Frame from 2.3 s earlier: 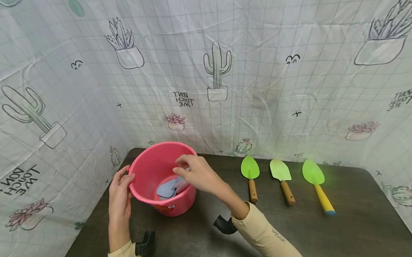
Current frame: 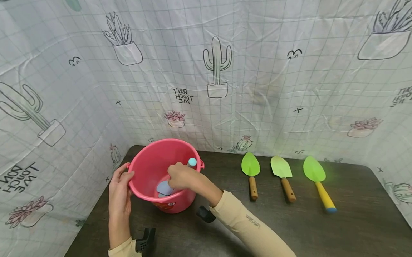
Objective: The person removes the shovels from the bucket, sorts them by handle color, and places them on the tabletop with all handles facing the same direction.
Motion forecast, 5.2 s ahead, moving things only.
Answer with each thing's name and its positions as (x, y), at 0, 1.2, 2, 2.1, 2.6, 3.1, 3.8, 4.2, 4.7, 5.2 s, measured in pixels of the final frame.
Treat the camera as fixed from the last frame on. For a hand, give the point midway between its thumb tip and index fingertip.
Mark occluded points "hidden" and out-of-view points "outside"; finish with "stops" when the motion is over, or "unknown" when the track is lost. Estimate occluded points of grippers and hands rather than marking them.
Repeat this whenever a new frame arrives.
light blue shovel with teal-tipped handle: (171, 188) (172, 186) (172, 172) (174, 170) (186, 154) (214, 145) (238, 159) (252, 167) (261, 178) (265, 183)
right hand: (180, 184) (182, 181) (189, 165) (191, 163) (204, 156) (222, 156) (245, 167) (258, 173) (266, 183) (271, 189)

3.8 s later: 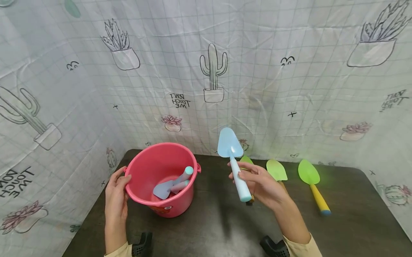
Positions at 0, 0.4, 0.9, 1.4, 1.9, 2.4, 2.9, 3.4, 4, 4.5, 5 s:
light blue shovel with teal-tipped handle: (234, 162) (248, 170) (256, 181) (260, 186) (263, 193) (265, 199) (268, 204) (270, 211) (269, 215) (271, 221) (271, 224)
right hand: (240, 170) (254, 176) (262, 186) (266, 191) (268, 197) (270, 201) (272, 205) (274, 211) (273, 217) (275, 223) (276, 224)

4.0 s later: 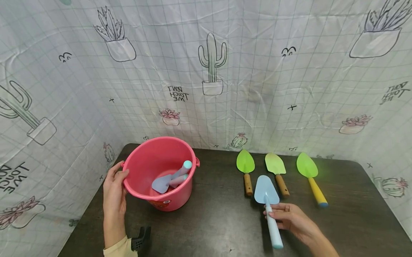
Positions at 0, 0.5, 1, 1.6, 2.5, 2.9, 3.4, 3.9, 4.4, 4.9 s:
light blue shovel with teal-tipped handle: (268, 208) (270, 215) (270, 217) (270, 221) (269, 226) (269, 227) (268, 228) stops
right hand: (272, 210) (274, 216) (275, 218) (277, 218) (276, 227) (276, 229) (276, 232) (277, 233) (279, 226) (277, 215)

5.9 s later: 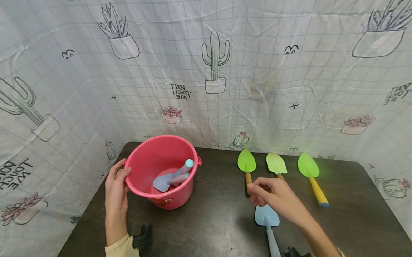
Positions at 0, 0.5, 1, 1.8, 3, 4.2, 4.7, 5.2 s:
right hand: (255, 190) (242, 185) (233, 178) (205, 165) (175, 154) unknown

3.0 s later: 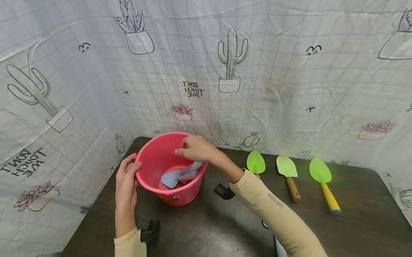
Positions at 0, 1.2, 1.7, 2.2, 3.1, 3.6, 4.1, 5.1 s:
light blue shovel with teal-tipped handle: (182, 172) hidden (181, 175) (183, 172) (184, 162) (185, 153) (186, 146) (206, 146)

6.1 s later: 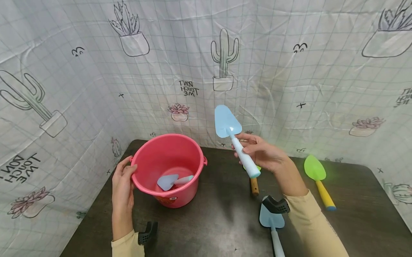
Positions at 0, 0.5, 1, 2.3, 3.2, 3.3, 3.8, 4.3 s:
light blue shovel with teal-tipped handle: (235, 140) (249, 144) (257, 148) (281, 171) (293, 186) (295, 189) (306, 198) (315, 210)
right hand: (242, 144) (254, 146) (261, 151) (287, 173) (297, 188) (299, 190) (312, 199) (322, 210)

